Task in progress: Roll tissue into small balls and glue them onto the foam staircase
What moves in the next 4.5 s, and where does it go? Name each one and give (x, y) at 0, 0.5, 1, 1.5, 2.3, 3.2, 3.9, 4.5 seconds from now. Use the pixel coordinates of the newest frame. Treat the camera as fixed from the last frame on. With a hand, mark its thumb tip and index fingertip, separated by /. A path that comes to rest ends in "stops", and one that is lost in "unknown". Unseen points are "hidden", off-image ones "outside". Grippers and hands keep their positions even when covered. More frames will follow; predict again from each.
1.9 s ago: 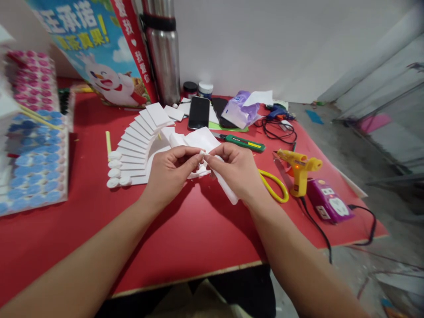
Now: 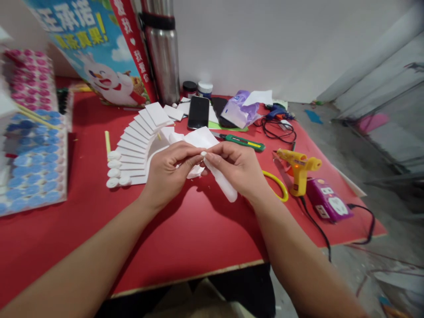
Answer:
white tissue piece: (207, 163) (224, 176) (222, 177) (208, 167) (209, 167) (206, 167) (220, 175) (209, 168)

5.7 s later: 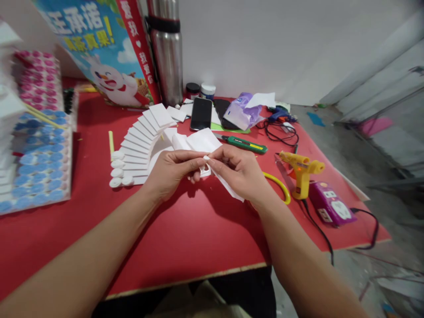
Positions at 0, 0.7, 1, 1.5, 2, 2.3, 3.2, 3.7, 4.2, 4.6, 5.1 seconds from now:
white tissue piece: (211, 168) (211, 171) (220, 174) (221, 172) (207, 159) (205, 158) (208, 157) (207, 157) (221, 175) (206, 159) (204, 157)
right hand: (208, 161)/(210, 167) (207, 161)/(210, 166) (220, 144)/(204, 157) (213, 148)/(204, 159) (207, 157)/(210, 163) (207, 157)/(207, 165) (209, 158)/(209, 165) (206, 157)/(207, 166) (216, 146)/(204, 161) (207, 158)/(203, 162) (208, 160)/(205, 167)

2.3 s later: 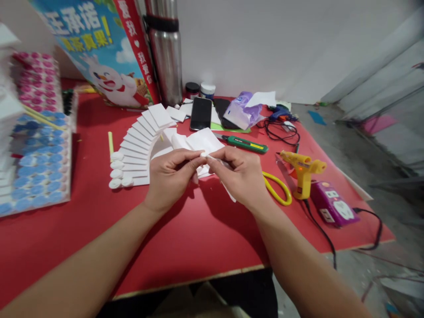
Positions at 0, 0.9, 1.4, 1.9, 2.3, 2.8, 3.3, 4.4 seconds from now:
white tissue piece: (205, 158) (208, 158) (207, 157) (221, 175) (206, 159) (204, 157) (204, 160) (215, 167)
left hand: (205, 158)/(206, 157) (209, 160)/(215, 158) (208, 159)/(213, 156) (205, 156)/(210, 154) (205, 155)/(207, 153) (207, 159)/(204, 155) (210, 164)/(207, 159) (207, 156)/(208, 155)
right hand: (207, 158)/(207, 165) (209, 158)/(209, 165) (206, 158)/(207, 166) (216, 146)/(204, 161) (207, 158)/(203, 162) (208, 160)/(205, 167) (208, 162)/(207, 169) (209, 152)/(203, 156)

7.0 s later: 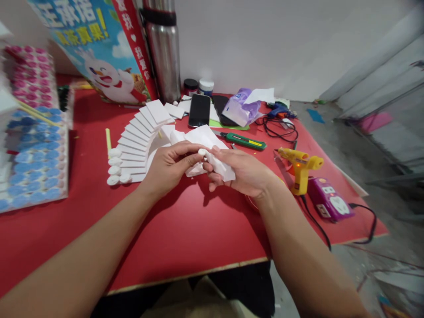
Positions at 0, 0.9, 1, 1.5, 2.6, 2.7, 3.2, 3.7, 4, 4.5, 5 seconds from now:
white tissue piece: (215, 164) (202, 156) (201, 157) (201, 155) (208, 158) (211, 160) (211, 158) (202, 151) (203, 152) (202, 157) (204, 154)
left hand: (204, 154)/(209, 151) (209, 159)/(202, 155) (209, 160)/(202, 155) (207, 157)/(204, 151) (203, 154)/(206, 151) (203, 153)/(205, 150) (205, 153)/(206, 150) (206, 151)/(205, 150) (208, 156)/(206, 151) (207, 164)/(201, 156) (206, 155)/(208, 148)
right hand: (211, 147)/(205, 159) (207, 158)/(205, 169) (207, 159)/(205, 170) (206, 157)/(206, 172) (210, 144)/(205, 159) (217, 136)/(202, 150) (210, 148)/(206, 155) (203, 154)/(204, 156) (209, 156)/(208, 162) (206, 161)/(206, 168) (207, 157)/(206, 164)

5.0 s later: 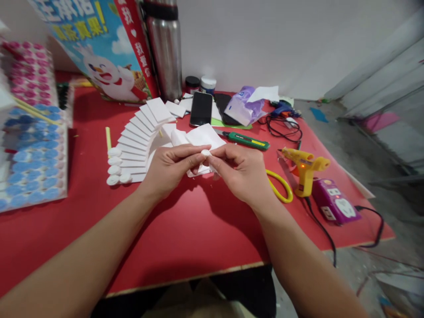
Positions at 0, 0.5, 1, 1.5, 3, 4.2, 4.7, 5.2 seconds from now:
white tissue piece: (205, 154) (205, 155) (212, 160) (210, 159) (204, 161) (205, 158) (203, 155) (202, 159)
left hand: (208, 155)/(210, 148) (208, 158)/(210, 150) (207, 155)/(207, 152) (207, 155)/(208, 153) (213, 168)/(209, 160) (210, 161)/(211, 154) (211, 160)/(206, 154) (211, 166)/(207, 156)
right hand: (209, 157)/(208, 164) (211, 159)/(209, 167) (218, 138)/(210, 154) (210, 152)/(212, 157) (210, 164)/(209, 170) (211, 158)/(212, 157) (205, 158)/(212, 162) (211, 164)/(209, 169)

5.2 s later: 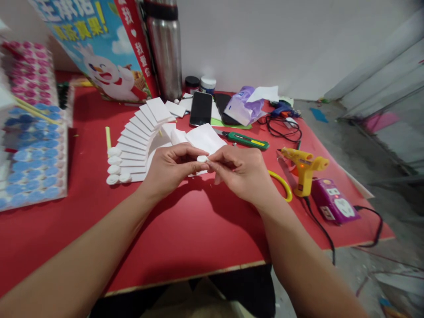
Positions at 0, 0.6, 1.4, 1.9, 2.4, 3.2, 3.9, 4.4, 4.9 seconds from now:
white tissue piece: (202, 159) (207, 159) (205, 157) (206, 157) (204, 156) (205, 156) (203, 159) (209, 158) (214, 162)
left hand: (211, 166)/(207, 156) (212, 165)/(212, 158) (210, 158)/(210, 157) (209, 158)/(208, 157) (211, 156)/(207, 154) (214, 163)/(206, 157) (214, 164)/(208, 159) (214, 161)/(211, 157) (219, 168)/(218, 162)
right hand: (210, 163)/(209, 169) (212, 162)/(212, 167) (203, 153)/(216, 163) (209, 157)/(214, 166) (213, 161)/(210, 165) (210, 158)/(214, 158) (212, 161)/(208, 165) (212, 160)/(215, 162) (227, 164)/(230, 170)

